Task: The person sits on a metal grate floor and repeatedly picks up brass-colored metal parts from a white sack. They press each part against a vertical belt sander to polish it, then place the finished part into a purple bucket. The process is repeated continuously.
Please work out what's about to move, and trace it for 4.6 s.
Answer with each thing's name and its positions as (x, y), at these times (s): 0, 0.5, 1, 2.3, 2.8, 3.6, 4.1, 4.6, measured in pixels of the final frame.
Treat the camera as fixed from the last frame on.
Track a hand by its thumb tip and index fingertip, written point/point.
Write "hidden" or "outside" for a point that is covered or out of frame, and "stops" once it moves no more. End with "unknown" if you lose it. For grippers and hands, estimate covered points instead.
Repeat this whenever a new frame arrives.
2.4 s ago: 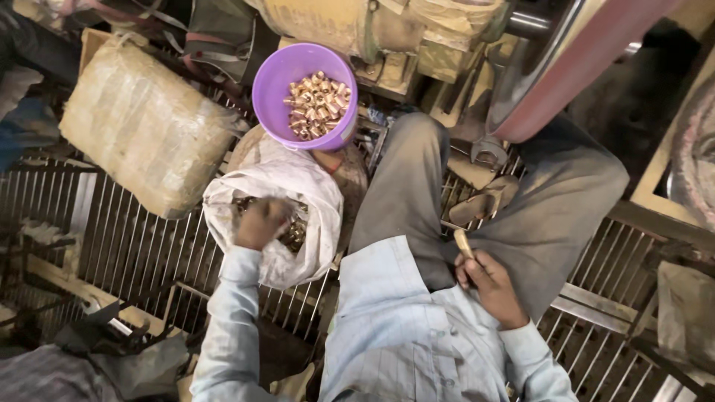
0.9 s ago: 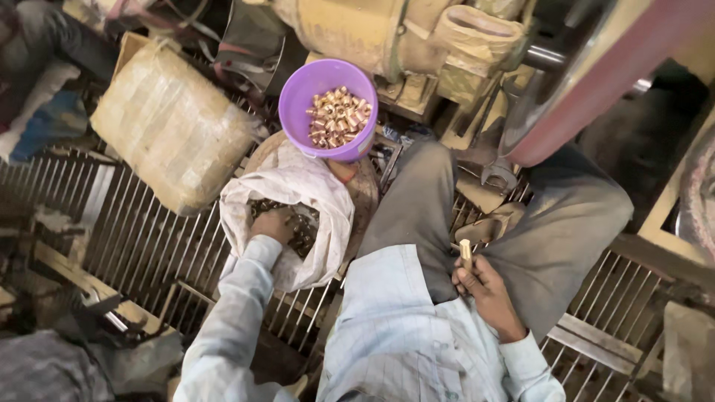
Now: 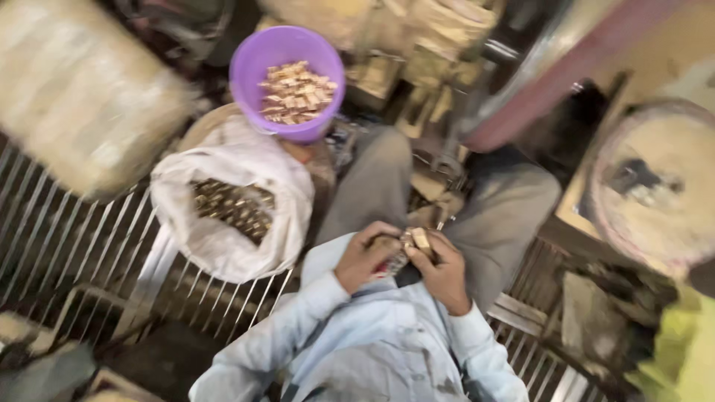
brass holding rod: (422, 241) (425, 250) (430, 254) (427, 285) (452, 270) (473, 259) (487, 205) (486, 181)
small brass fitting: (406, 238) (405, 238) (410, 238) (417, 272) (434, 247) (446, 241) (464, 193) (466, 174)
yellow and red rag pad: (390, 259) (388, 257) (392, 249) hidden (377, 215) (431, 242) (450, 198) (453, 183)
left hand: (396, 248)/(398, 237) (402, 247)/(411, 241) (401, 237)/(407, 231) (425, 254)/(420, 261) (380, 217)/(381, 194) (436, 249)/(447, 234) (456, 201)/(464, 191) (460, 181)/(465, 183)
right hand: (411, 250)/(412, 238) (413, 255)/(424, 238) (425, 258)/(437, 244) (416, 290)/(413, 275) (440, 277)/(446, 261) (463, 264)/(468, 248) (486, 211)/(487, 198) (492, 191)/(496, 176)

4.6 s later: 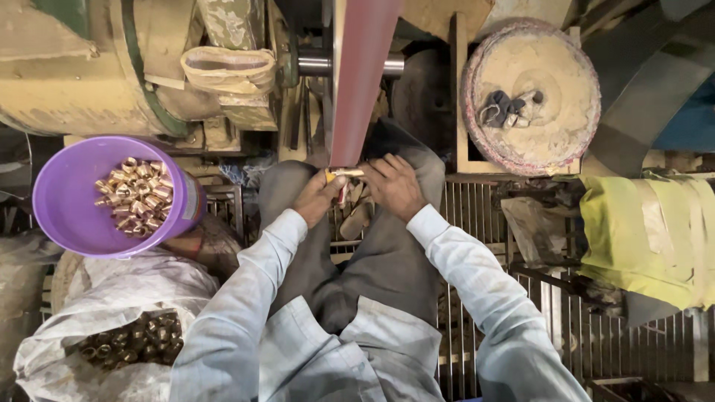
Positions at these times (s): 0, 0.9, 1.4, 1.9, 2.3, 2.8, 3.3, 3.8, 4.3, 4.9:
brass holding rod: (356, 173) (353, 169) (355, 170) (356, 187) (369, 258) (357, 192) (353, 172) stops
small brass fitting: (340, 172) (335, 170) (336, 172) (338, 185) (347, 256) (339, 191) (335, 173) stops
yellow and red rag pad: (337, 183) (335, 182) (337, 183) (337, 196) (342, 254) (338, 200) (335, 184) stops
left hand: (342, 178)/(349, 176) (340, 176)/(344, 174) (342, 176)/(345, 175) (345, 192)/(349, 185) (348, 262)/(357, 235) (343, 198)/(347, 182) (342, 179)/(347, 179) stops
right hand: (367, 178)/(362, 165) (358, 174)/(355, 165) (355, 175)/(354, 167) (361, 189)/(361, 191) (379, 261)/(377, 244) (365, 196)/(365, 181) (358, 178)/(360, 167) (357, 173)/(356, 168) (354, 170)/(361, 173) (353, 166)/(356, 179)

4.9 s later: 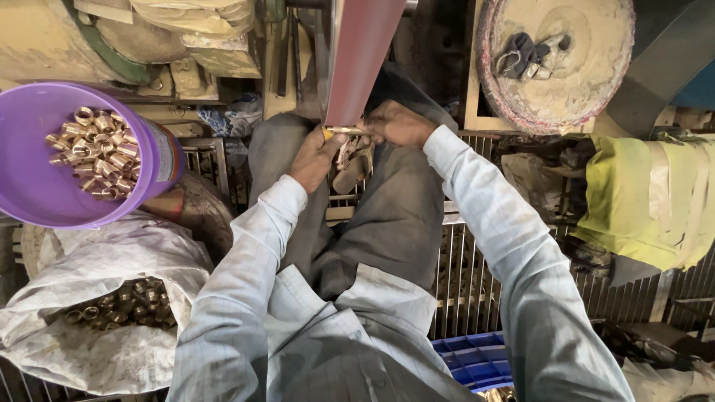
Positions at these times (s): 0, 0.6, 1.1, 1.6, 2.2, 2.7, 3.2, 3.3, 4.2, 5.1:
brass holding rod: (354, 131) (356, 151) (373, 196) (361, 135) (356, 131) (353, 129) (357, 129) (357, 130) (348, 263) (308, 292)
small brass fitting: (336, 130) (336, 151) (349, 196) (340, 133) (336, 130) (334, 128) (334, 127) (333, 128) (324, 252) (279, 268)
yellow and red rag pad: (337, 142) (337, 165) (344, 198) (339, 144) (338, 142) (337, 140) (337, 139) (336, 140) (306, 251) (280, 265)
left hand: (344, 136)/(351, 131) (341, 162)/(347, 146) (350, 204)/(356, 177) (347, 144)/(354, 136) (344, 138)/(350, 131) (344, 135)/(349, 131) (343, 134)/(349, 131) (343, 134)/(348, 129) (314, 271)/(321, 230) (294, 273)/(300, 259)
right hand: (359, 122)/(361, 137) (367, 146)/(379, 167) (391, 199)/(386, 188) (373, 142)/(372, 129) (369, 135)/(366, 122) (364, 125)/(368, 127) (359, 119)/(363, 134) (364, 119)/(365, 135) (365, 268)/(354, 286) (318, 290)/(318, 315)

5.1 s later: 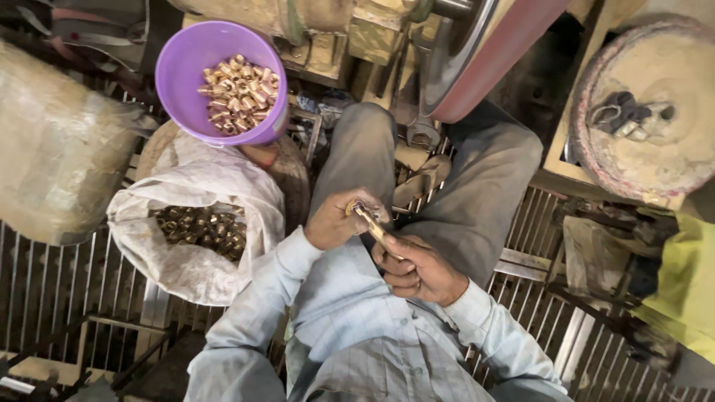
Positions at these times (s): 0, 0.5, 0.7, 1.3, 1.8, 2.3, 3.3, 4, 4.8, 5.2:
brass holding rod: (381, 236) (372, 235) (376, 236) (380, 244) (378, 252) (376, 233) (410, 243) (423, 261) (415, 250) (428, 235)
small brass fitting: (361, 210) (250, 130) hidden hidden hidden hidden hidden hidden hidden hidden
small brass fitting: hidden hidden hidden hidden hidden hidden (378, 222) (395, 256) (390, 236) (408, 222)
yellow and red rag pad: (360, 210) (259, 141) hidden hidden hidden hidden (354, 226) (377, 247) (371, 223) (380, 205)
left hand: (370, 221)/(377, 211) (236, 122)/(263, 135) (203, 75)/(189, 69) (189, 185)/(197, 203) (253, 207)/(249, 207) (241, 215)/(228, 207) (369, 229)/(379, 212) (390, 269)/(399, 249) (388, 233)/(392, 234) (384, 198)/(385, 188)
right hand: (392, 236)/(383, 260) (374, 247)/(384, 248) (380, 247)/(387, 247) (384, 253)/(390, 256) (381, 263)/(385, 259) (380, 246)/(380, 239) (409, 253)/(416, 233) (432, 274)/(434, 251) (406, 257)/(403, 238) (426, 249)/(437, 229)

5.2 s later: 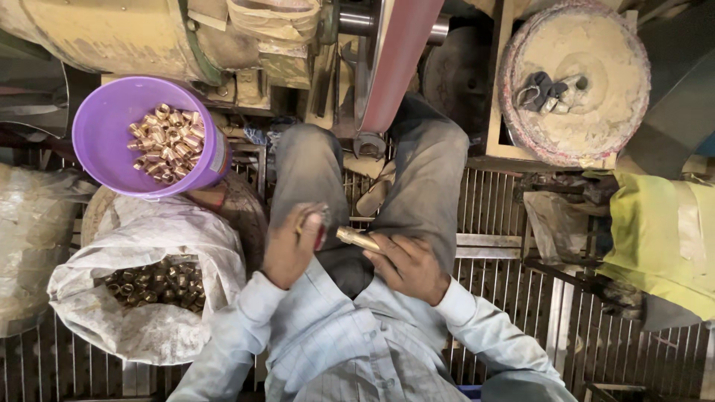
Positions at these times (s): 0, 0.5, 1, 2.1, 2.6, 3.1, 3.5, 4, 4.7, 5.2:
brass holding rod: (368, 243) (373, 232) (378, 227) (392, 151) (389, 143) (389, 142) (388, 143) (385, 145) (392, 174) (388, 145)
small brass fitting: (345, 234) (353, 222) (349, 216) (373, 150) (370, 141) (369, 140) (370, 141) (369, 143) (371, 172) (371, 145)
yellow and red rag pad: (315, 223) (345, 223) (343, 224) (370, 162) (368, 152) (367, 153) (369, 154) (369, 154) (368, 174) (369, 157)
left hand: (315, 216)/(319, 204) (346, 202)/(346, 217) (329, 194)/(348, 212) (377, 156)/(383, 160) (374, 147)/(378, 149) (375, 146)/(379, 148) (375, 147)/(379, 149) (376, 149)/(380, 150) (373, 185)/(375, 162) (375, 154)/(380, 149)
right hand: (369, 257)/(374, 236) (361, 236)/(358, 221) (369, 233)/(366, 224) (403, 159)/(400, 143) (392, 149)/(393, 137) (391, 147)/(390, 139) (391, 147)/(389, 140) (392, 144)/(396, 155) (400, 183)/(403, 166) (396, 151)/(397, 139)

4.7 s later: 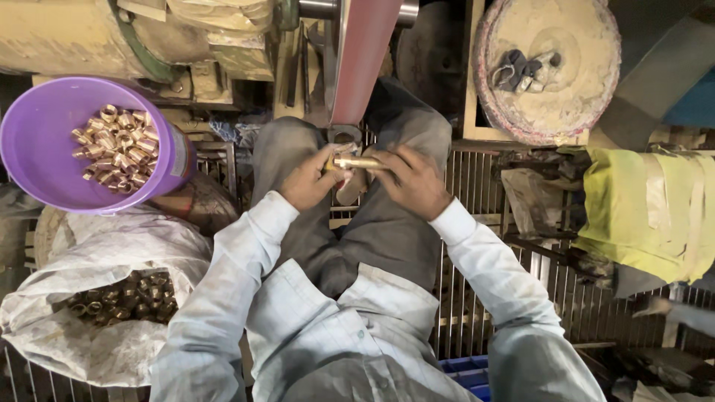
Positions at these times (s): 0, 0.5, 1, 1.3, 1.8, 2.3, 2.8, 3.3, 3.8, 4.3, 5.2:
brass holding rod: (365, 163) (359, 131) (356, 129) (354, 130) (355, 130) (375, 181) (373, 178) (359, 130) (359, 128) (357, 127) (376, 132)
small brass fitting: (343, 162) (341, 131) (337, 127) (336, 129) (335, 128) (351, 181) (353, 177) (342, 129) (340, 127) (337, 128) (345, 132)
yellow and red rag pad: (340, 163) (340, 143) (337, 141) (336, 141) (335, 140) (348, 179) (350, 183) (343, 143) stops
left hand: (346, 175)/(347, 149) (346, 139)/(351, 133) (344, 136)/(348, 133) (344, 136)/(348, 132) (342, 135)/(347, 133) (356, 193)/(356, 166) (354, 192)/(351, 162) (350, 138)/(354, 135) (348, 134)/(353, 132) (349, 135)/(354, 133) (354, 140)/(357, 133)
right hand: (374, 172)/(376, 154) (368, 136)/(368, 124) (365, 133)/(365, 123) (363, 129)/(366, 129) (359, 121)/(364, 137) (379, 192)/(380, 173) (390, 174)/(381, 167) (373, 136)/(370, 121) (366, 136)/(367, 119) (365, 132)/(358, 122) (367, 122)/(371, 148)

